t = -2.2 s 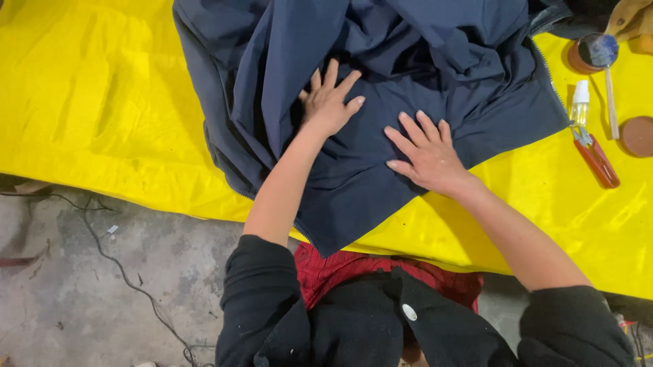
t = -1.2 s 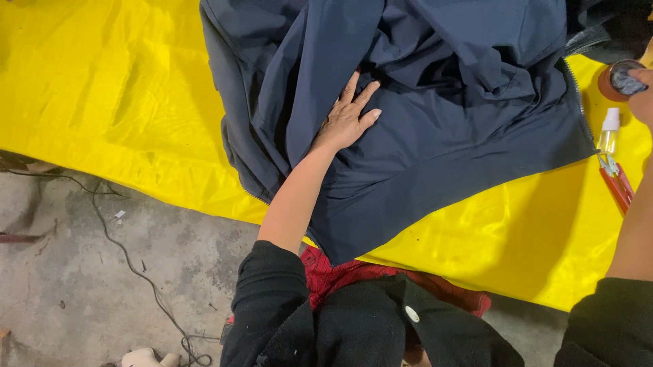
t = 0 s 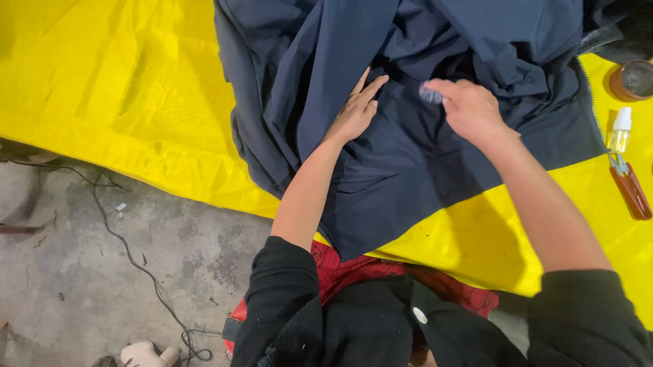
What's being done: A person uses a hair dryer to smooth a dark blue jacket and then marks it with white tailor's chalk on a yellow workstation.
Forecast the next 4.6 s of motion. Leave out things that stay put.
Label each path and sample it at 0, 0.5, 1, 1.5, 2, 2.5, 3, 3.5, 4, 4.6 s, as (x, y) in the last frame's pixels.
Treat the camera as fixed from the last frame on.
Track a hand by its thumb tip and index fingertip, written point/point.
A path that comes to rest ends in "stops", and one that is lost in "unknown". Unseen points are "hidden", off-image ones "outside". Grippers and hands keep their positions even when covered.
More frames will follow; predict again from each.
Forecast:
dark blue zippered jacket: (400, 107) (395, 113) (397, 106) (398, 105) (395, 108) (396, 104) (398, 104) (395, 106) (393, 100) (390, 92)
wooden stick with blue cloth tip: (432, 94) (410, 100) (376, 120) (352, 137) (376, 137) (405, 163) (442, 129) (492, 124) (481, 149) outside
left hand: (372, 101)/(387, 77) (364, 91)/(353, 67) (358, 88)/(346, 65) (350, 87)/(339, 65) (351, 84)/(343, 63) (383, 103)/(374, 69) (364, 92)/(362, 87) (353, 91)/(345, 102) (411, 99)/(391, 89) (372, 105)/(358, 116)
right hand: (449, 97)/(427, 82) (417, 105)/(406, 89) (385, 119)/(375, 113) (367, 134)/(349, 124) (390, 138)/(375, 126) (417, 167)/(402, 153) (455, 134)/(441, 121) (503, 136)/(484, 119) (485, 146)/(469, 142) outside

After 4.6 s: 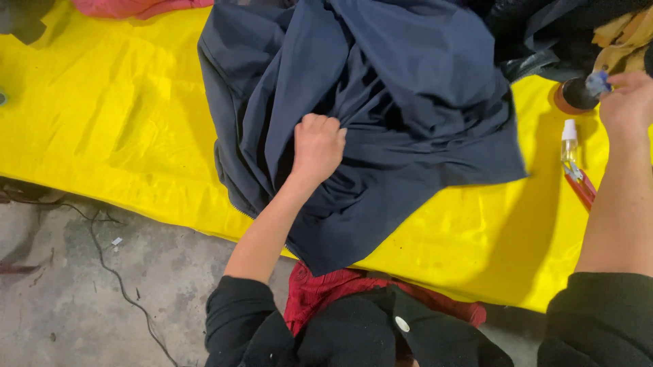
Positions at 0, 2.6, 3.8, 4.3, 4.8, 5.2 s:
dark blue zippered jacket: (357, 117) (285, 110) (279, 72) (283, 94) (274, 95) (280, 93)
wooden stick with blue cloth tip: (598, 84) (584, 92) stops
left hand: (343, 130)/(330, 140) (140, 109)/(148, 117) (46, 91)/(71, 99) (110, 131)/(122, 143) (107, 133)/(118, 144) (111, 129)/(122, 141)

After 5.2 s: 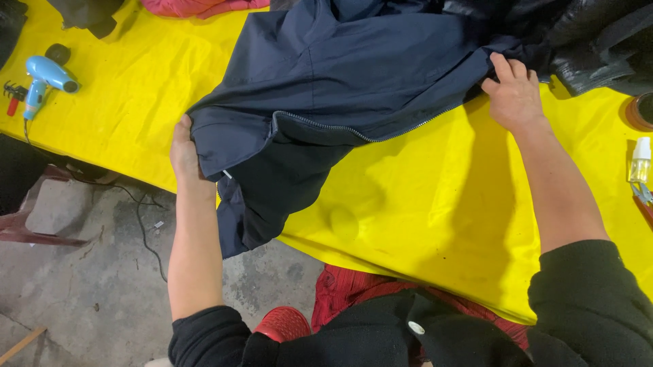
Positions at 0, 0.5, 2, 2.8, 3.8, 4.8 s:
dark blue zippered jacket: (332, 92) (336, 100) (393, 135) stops
left hand: (179, 117)/(184, 129) (215, 147)/(215, 147) (410, 190)/(406, 141) (422, 169)/(414, 119) (451, 153)/(452, 109) (400, 178)/(397, 140)
right hand: (490, 97)/(482, 90) (624, 54)/(609, 51) (484, 68)/(488, 54) (479, 126)/(491, 98) (476, 153)/(477, 130) (419, 182)/(418, 145)

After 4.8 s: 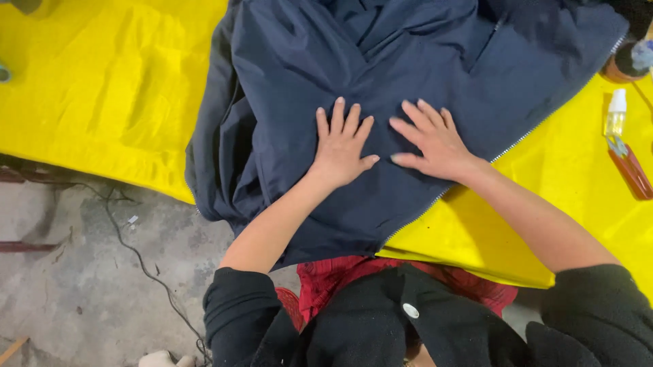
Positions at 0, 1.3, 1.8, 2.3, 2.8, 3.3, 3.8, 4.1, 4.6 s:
dark blue zippered jacket: (362, 112) (365, 111) (368, 119) (363, 130) (365, 132) (366, 133) (368, 131) stops
wooden stick with blue cloth tip: (642, 57) (633, 66) (494, 138) (476, 150) (430, 200) (432, 198) (460, 170) (485, 135) (422, 172)
left hand: (376, 159)/(370, 120) (382, 179)/(370, 123) (389, 202)/(381, 138) (405, 278)/(419, 238) stops
right hand: (395, 162)/(391, 123) (637, 71)/(640, 49) (526, 155)/(495, 135) (484, 158)/(476, 145) (439, 209)/(423, 200) (437, 206)/(424, 197) (473, 179)/(464, 168) (495, 152)/(487, 136) (433, 181)/(419, 174)

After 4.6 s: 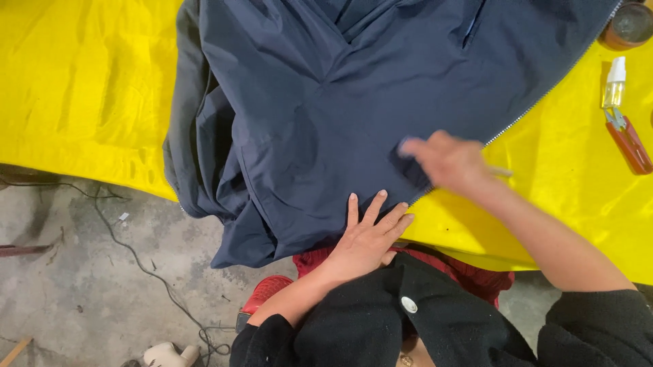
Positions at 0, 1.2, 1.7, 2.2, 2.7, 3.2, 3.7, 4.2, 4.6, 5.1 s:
wooden stick with blue cloth tip: (408, 148) (421, 78) (409, 65) (379, 55) (366, 53) (437, 172) (432, 184) (411, 196) (335, 90) (355, 148)
left hand: (395, 251)/(409, 216) (393, 248)/(410, 214) (390, 242)/(410, 214) (392, 250)/(408, 198) (393, 244)/(409, 199) (395, 250)/(410, 201) (397, 253)/(407, 201) (394, 254)/(402, 208) (390, 249)/(400, 210) (397, 250)/(401, 218)
right hand: (422, 155)/(407, 150) (433, 87)/(422, 73) (421, 72)/(408, 56) (393, 64)/(378, 49) (377, 58)/(365, 50) (448, 168)/(430, 172) (445, 181)/(426, 186) (422, 194)/(403, 199) (347, 90)/(330, 84) (365, 149)/(347, 142)

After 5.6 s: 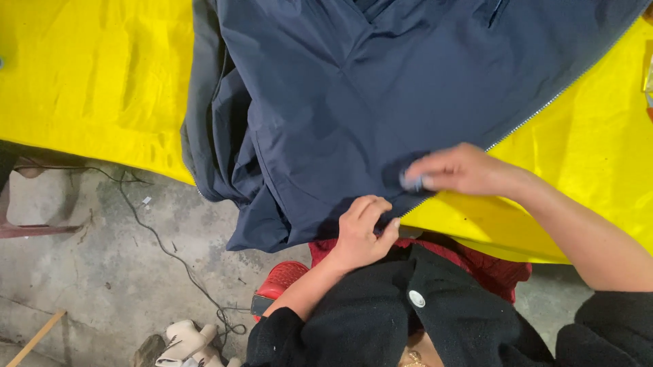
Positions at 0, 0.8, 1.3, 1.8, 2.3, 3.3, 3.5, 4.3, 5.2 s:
dark blue zippered jacket: (369, 94) (369, 96) (371, 95) (375, 89) (374, 84) (378, 79) (379, 81) (374, 87) (374, 87)
wooden stick with blue cloth tip: (412, 181) (549, 94) (535, 52) (521, 17) outside outside (385, 26) (392, 132) (390, 131)
left hand: (397, 222)/(391, 208) (414, 203)/(410, 174) (416, 203)/(422, 175) (417, 202)/(422, 174) (417, 201)/(423, 175) (417, 201)/(422, 174) (418, 201)/(420, 175) (405, 132)/(402, 130) (401, 130)/(399, 122)
right hand: (424, 184)/(405, 178) (567, 103)/(555, 84) (548, 55)/(536, 39) (533, 20)/(526, 3) (499, 12)/outside outside (393, 38)/(382, 22) (412, 150)/(406, 118) (427, 148)/(425, 147)

